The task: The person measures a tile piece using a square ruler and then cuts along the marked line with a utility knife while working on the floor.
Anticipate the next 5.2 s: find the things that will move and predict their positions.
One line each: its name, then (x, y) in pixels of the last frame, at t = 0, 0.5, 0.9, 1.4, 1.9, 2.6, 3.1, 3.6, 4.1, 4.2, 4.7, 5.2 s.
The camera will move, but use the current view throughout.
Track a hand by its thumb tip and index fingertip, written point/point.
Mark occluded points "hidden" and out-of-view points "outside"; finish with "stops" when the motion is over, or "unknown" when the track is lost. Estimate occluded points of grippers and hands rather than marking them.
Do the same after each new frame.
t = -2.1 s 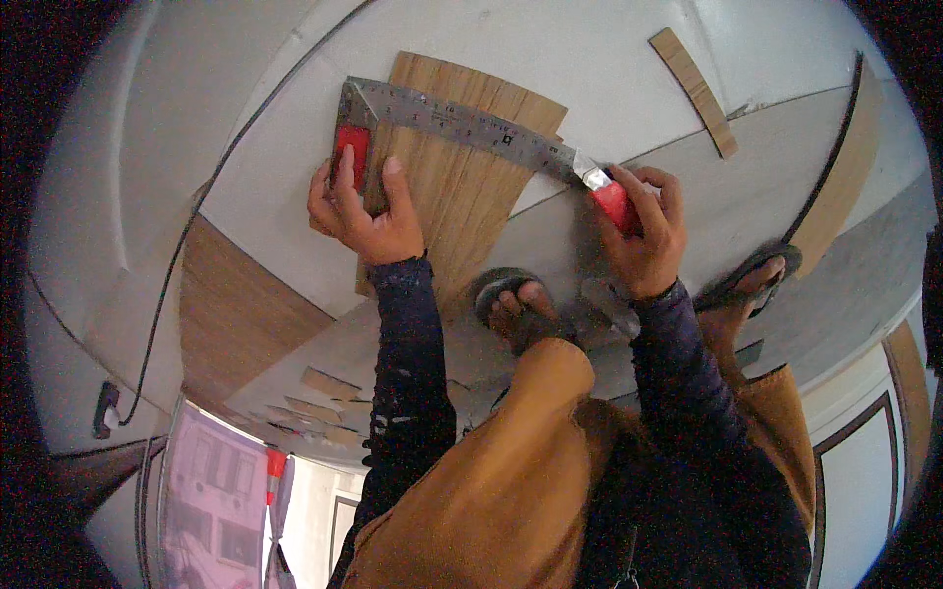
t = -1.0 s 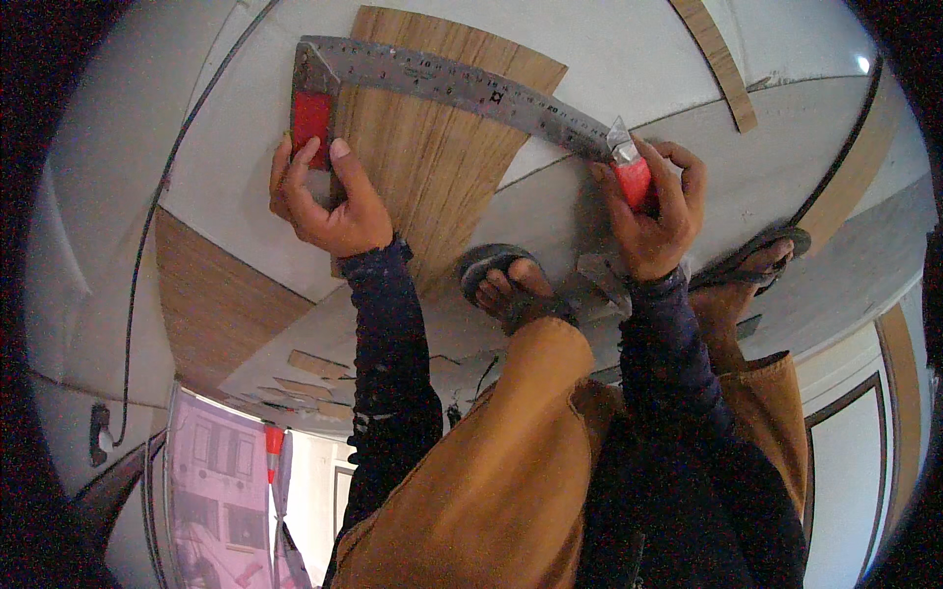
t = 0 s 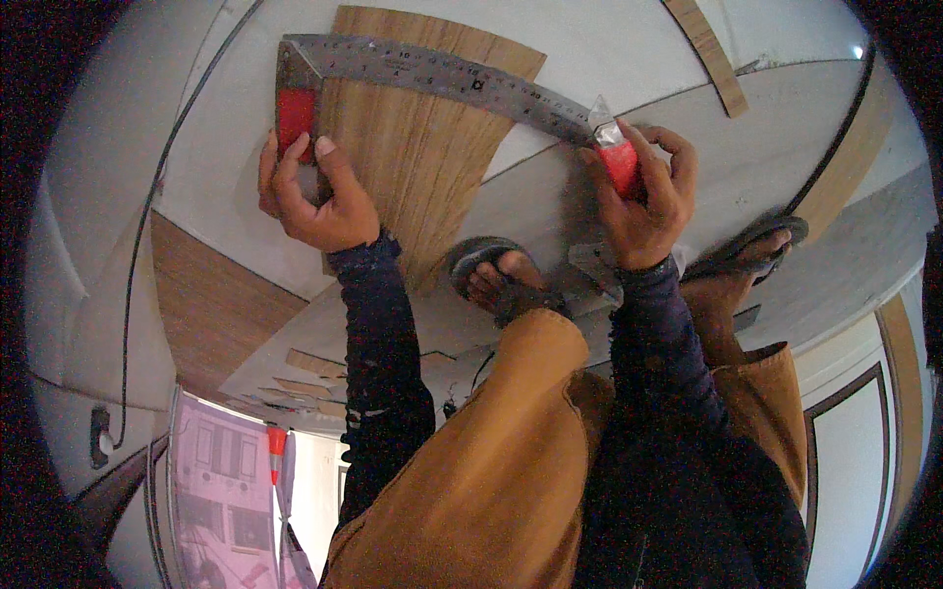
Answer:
steel square ruler with red handle: (404, 66) (404, 64) (407, 61) (410, 61) (410, 61) (413, 60) (412, 60) (415, 60) (421, 57) (421, 57) (418, 54) (413, 60)

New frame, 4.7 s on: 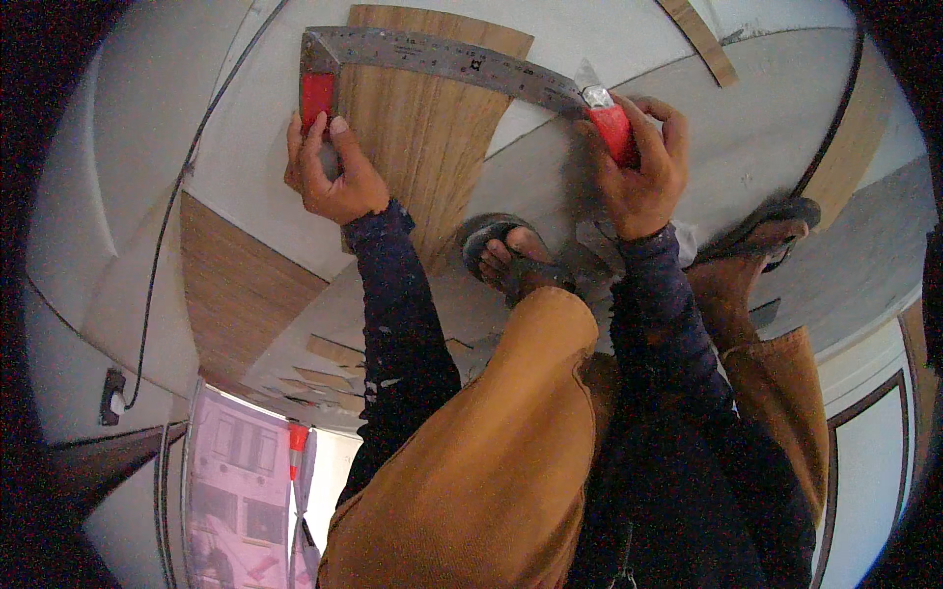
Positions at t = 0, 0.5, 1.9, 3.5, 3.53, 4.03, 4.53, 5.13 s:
red utility knife: (607, 122) (606, 128) (610, 133) (622, 146) (620, 147) (612, 147) stops
left hand: (341, 119)/(327, 116) (337, 127)/(323, 124) (337, 130)/(315, 122) (358, 127)/(325, 140) stops
right hand: (598, 140)/(617, 95) (595, 144)/(616, 97) (601, 145)/(618, 99) (609, 148)/(627, 107) (606, 149)/(624, 108) (609, 163)/(621, 111) (601, 153)/(621, 110) (595, 148)/(618, 109)

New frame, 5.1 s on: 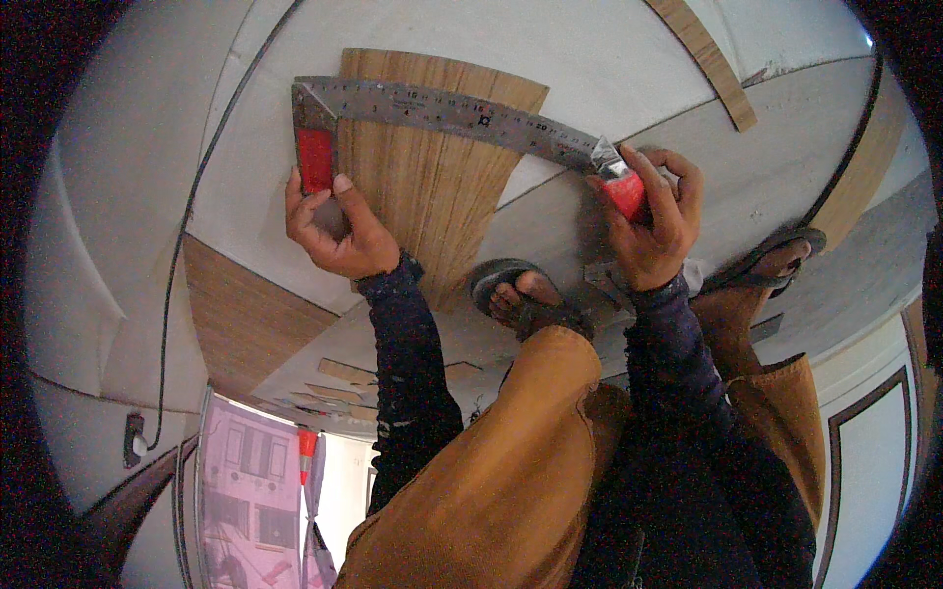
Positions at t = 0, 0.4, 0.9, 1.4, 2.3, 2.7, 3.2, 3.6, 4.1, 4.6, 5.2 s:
red utility knife: (620, 187) (620, 182) (622, 184) (663, 175) (597, 126) (545, 100) (543, 104) (544, 105) (548, 108) (542, 110) (529, 107)
left hand: (342, 176)/(323, 190) (343, 174)/(333, 189) (365, 165)/(328, 183) (363, 156)/(321, 164) (501, 156)/(480, 110) (503, 162)/(487, 116) (499, 165)/(489, 121) (501, 167)/(491, 122) (495, 169)/(490, 127) (501, 152)/(489, 127) (495, 141)/(482, 121)
right hand: (603, 185)/(628, 147) (601, 181)/(626, 146) (602, 184)/(630, 147) (625, 176)/(653, 141) (605, 149)/(594, 108) (561, 124)/(567, 104) (566, 126)/(573, 109) (567, 130)/(573, 112) (569, 132)/(570, 109) (566, 132)/(570, 113) (563, 140)/(556, 111)

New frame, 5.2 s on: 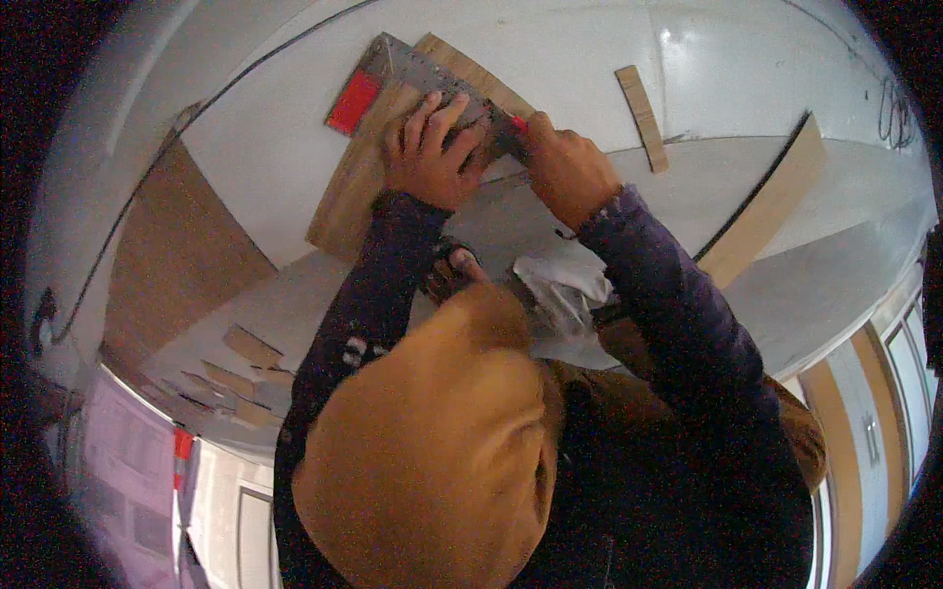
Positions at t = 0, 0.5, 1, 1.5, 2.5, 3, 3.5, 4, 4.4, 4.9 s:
red utility knife: (520, 127) (514, 112) (512, 136) (538, 138) (547, 161) (542, 161) (550, 158) (517, 125) (512, 123) (506, 121)
left hand: (483, 144)/(481, 127) (490, 141)/(481, 117) (473, 144)/(464, 127) (476, 141)/(467, 122) (478, 139)/(455, 99) (488, 150)/(458, 97) (486, 155)/(457, 109) stops
right hand: (535, 155)/(537, 134) (517, 134)/(523, 124) (521, 155)/(535, 150) (539, 161)/(553, 151) (537, 186)/(554, 164) (536, 183)/(552, 160) (536, 172)/(554, 156) (508, 122)/(518, 130) (505, 124)/(511, 130) (502, 121)/(509, 129)

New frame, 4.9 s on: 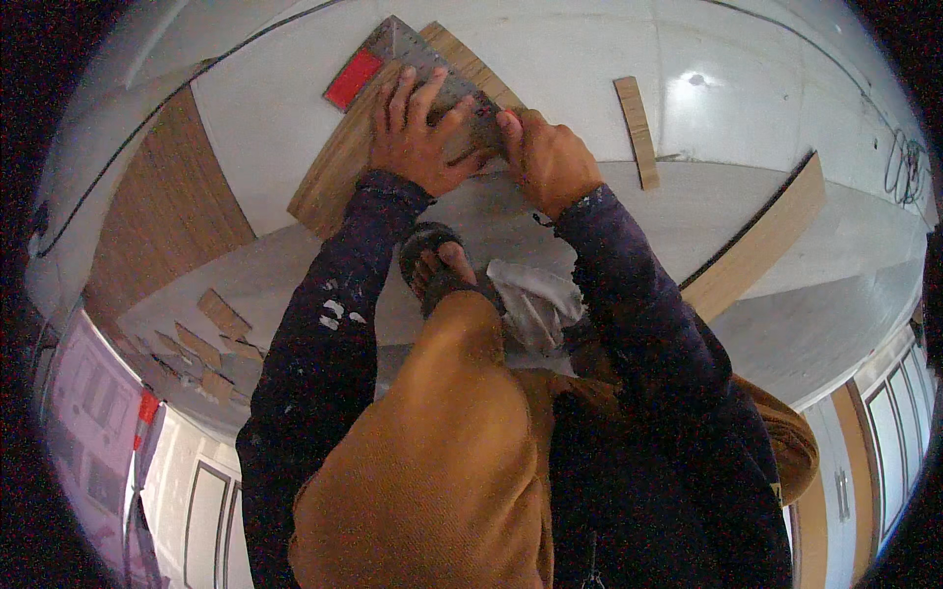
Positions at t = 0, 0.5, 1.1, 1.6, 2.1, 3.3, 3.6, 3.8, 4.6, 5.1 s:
red utility knife: (514, 119) (519, 125) (525, 131) (560, 155) (513, 113) (505, 112) (511, 117) (514, 126) (532, 135) (534, 159)
right hand: (510, 117)/(517, 129) (496, 108)/(510, 130) (512, 127)/(533, 157) (554, 158)/(568, 161) (512, 133)/(525, 119) (511, 134)/(521, 123) (517, 140)/(528, 131) (521, 146)/(532, 139) (537, 160)/(548, 150) (540, 177)/(550, 169)

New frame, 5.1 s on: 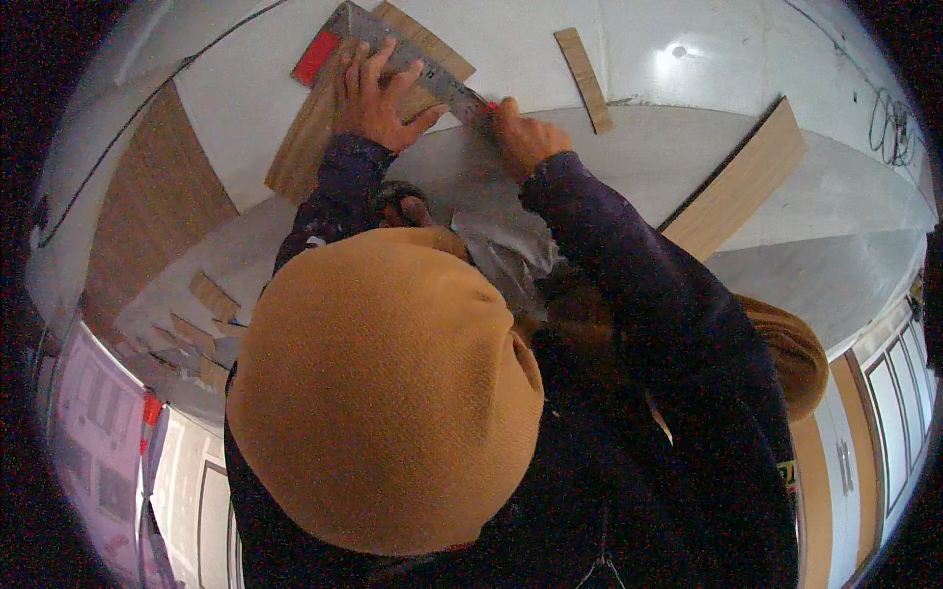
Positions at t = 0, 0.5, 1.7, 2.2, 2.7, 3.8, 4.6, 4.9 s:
red utility knife: (494, 107) (475, 94) (469, 83) (473, 91) (485, 101) (484, 84) (460, 75) (456, 85)
right hand: (500, 123)/(510, 116) (484, 114)/(495, 104) (473, 104)/(483, 93) (479, 111)/(491, 101) (491, 125)/(503, 115) (481, 99)/(497, 91) (462, 103)/(480, 85) (469, 120)/(482, 96)

